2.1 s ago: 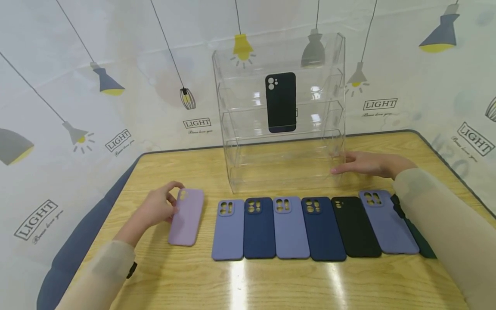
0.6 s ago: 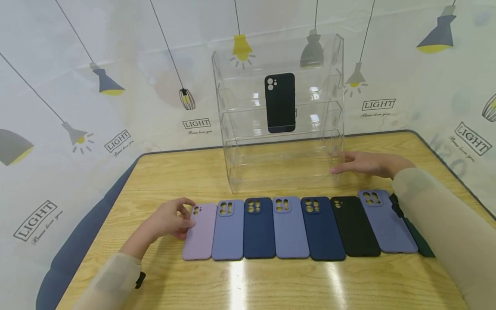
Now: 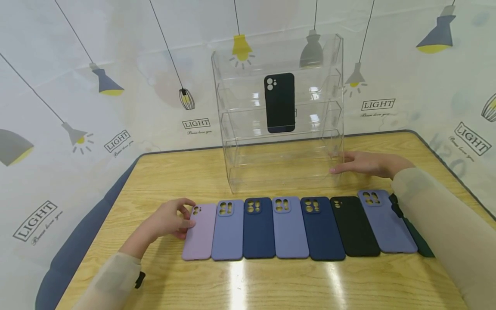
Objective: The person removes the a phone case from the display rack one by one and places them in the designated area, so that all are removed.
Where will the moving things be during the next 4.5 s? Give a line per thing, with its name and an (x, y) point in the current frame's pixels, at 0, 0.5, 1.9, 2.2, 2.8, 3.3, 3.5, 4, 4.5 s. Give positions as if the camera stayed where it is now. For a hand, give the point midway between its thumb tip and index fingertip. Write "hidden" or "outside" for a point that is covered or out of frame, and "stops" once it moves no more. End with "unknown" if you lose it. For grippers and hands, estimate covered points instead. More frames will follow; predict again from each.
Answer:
left hand: (199, 212) (200, 205) (253, 123) (262, 99) (268, 90) (269, 93) stops

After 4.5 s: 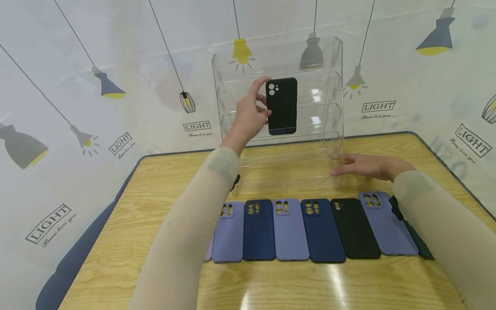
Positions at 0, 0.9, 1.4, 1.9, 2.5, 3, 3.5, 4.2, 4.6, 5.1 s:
black phone case: (282, 106) (282, 106) (288, 94) (303, 112) (289, 151) (278, 166) (255, 189) (230, 199) (210, 206) (177, 216)
left hand: (269, 98) (268, 99) (272, 87) (288, 100) (277, 134) (265, 149) (245, 170) (221, 180) (201, 187) (173, 199)

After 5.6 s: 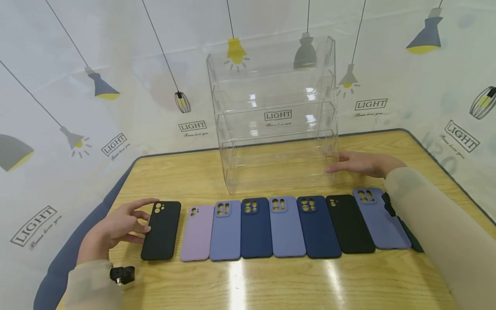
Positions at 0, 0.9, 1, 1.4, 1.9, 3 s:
black phone case: (161, 230) (169, 234) (169, 235) (169, 234) (171, 235) hidden
left hand: (160, 211) (167, 216) stops

